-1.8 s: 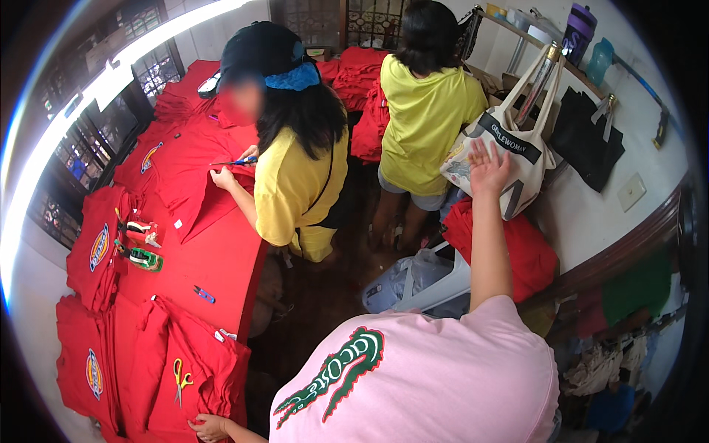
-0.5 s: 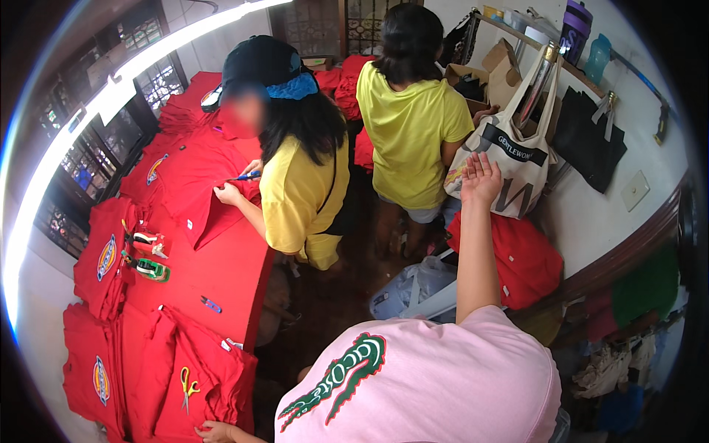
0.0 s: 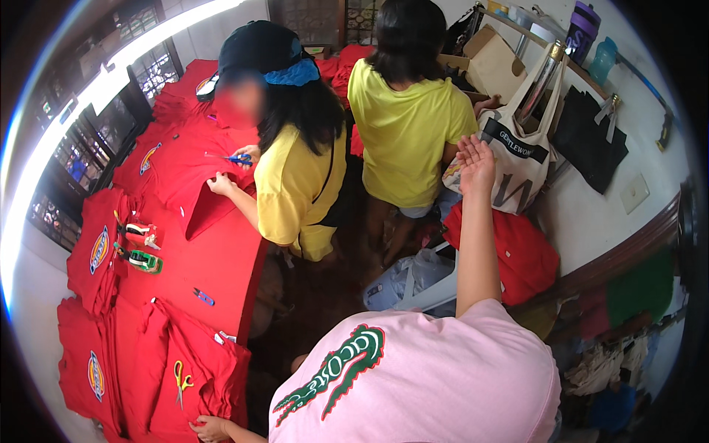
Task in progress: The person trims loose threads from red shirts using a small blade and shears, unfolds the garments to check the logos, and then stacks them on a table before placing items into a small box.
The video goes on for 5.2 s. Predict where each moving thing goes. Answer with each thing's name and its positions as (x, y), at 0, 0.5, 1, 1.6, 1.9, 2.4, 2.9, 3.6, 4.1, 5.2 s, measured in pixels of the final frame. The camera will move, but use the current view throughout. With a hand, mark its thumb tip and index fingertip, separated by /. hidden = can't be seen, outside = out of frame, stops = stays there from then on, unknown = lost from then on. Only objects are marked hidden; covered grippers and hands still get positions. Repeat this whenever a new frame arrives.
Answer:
small cardboard box: (471, 73) (471, 73) (471, 73) (403, 92) (383, 118) (269, 293) (161, 385) (191, 373) (165, 386) (165, 386)
black mesh fabric: hidden hidden hidden (403, 106) (403, 106) (403, 106) (403, 106) (403, 106) (176, 266) (189, 340)
black plastic mounting block: hidden hidden hidden hidden (205, 400) (205, 400) (205, 400) (205, 400) (205, 400) (160, 437)
left hand: (195, 419)/(189, 423) (198, 419)/(191, 424) (200, 419)/(193, 423) (207, 419)/(201, 432) (226, 359)/(206, 359) (260, 345)/(155, 345) (148, 423)/(142, 427) (147, 401)/(151, 401) (181, 413)/(172, 411) outside/(152, 441)
right hand: (487, 142)/(475, 136) (449, 147)/(403, 154) (398, 108)/(387, 119) (404, 111)/(392, 118) (388, 175)/(383, 166) (332, 318)/(318, 296) (208, 384)/(205, 377) (174, 381)/(166, 372) (138, 306)/(138, 309) (192, 383)/(191, 379)

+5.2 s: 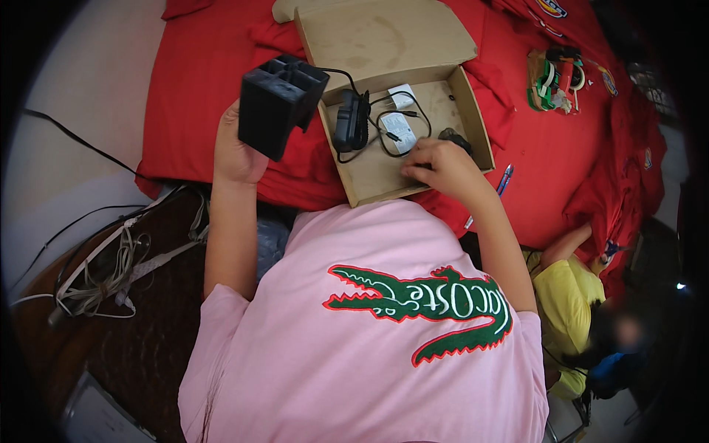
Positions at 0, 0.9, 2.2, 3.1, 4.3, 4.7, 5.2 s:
black mesh fabric: (454, 144) (486, 106) (449, 144) stops
black plastic mounting block: (279, 102) (283, 63) (471, 102) (440, 97) stops
black holder with curved arm: (350, 120) (350, 120) (385, 115) (380, 153) stops
black USB cable: (397, 124) (459, 44) (399, 143) (502, 67) (621, 83) (652, 164) (496, 69)
left hand: (236, 108)/(261, 87) (244, 69)/(280, 51) (375, 134)/(370, 122) (473, 68)/(470, 73) unknown
right hand: (412, 171)/(415, 166) (530, 107)/(519, 97) (469, 121)/(477, 106) (531, 106)/(498, 109) (602, 344)/(602, 323) (589, 364)/(592, 347) (547, 389)/(548, 386)

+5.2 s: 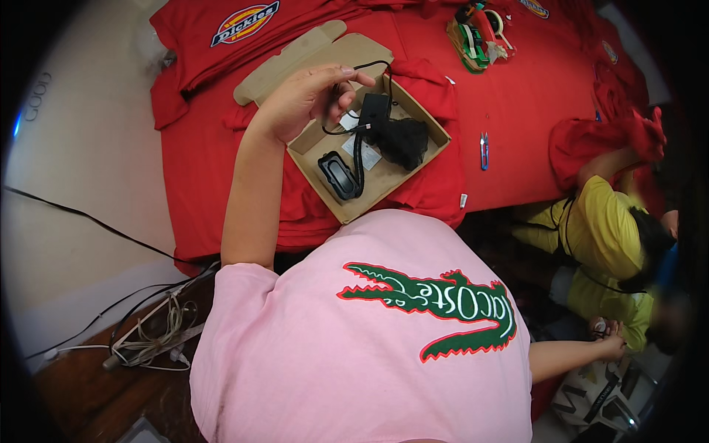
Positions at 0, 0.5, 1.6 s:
black USB cable: (374, 64) (366, 71) (366, 99)
left hand: (349, 65)/(370, 84) (334, 78)/(355, 90) (347, 138)/(352, 142)
right hand: (625, 342)/(625, 339) (626, 325)/(625, 325) (417, 82)/(415, 107)

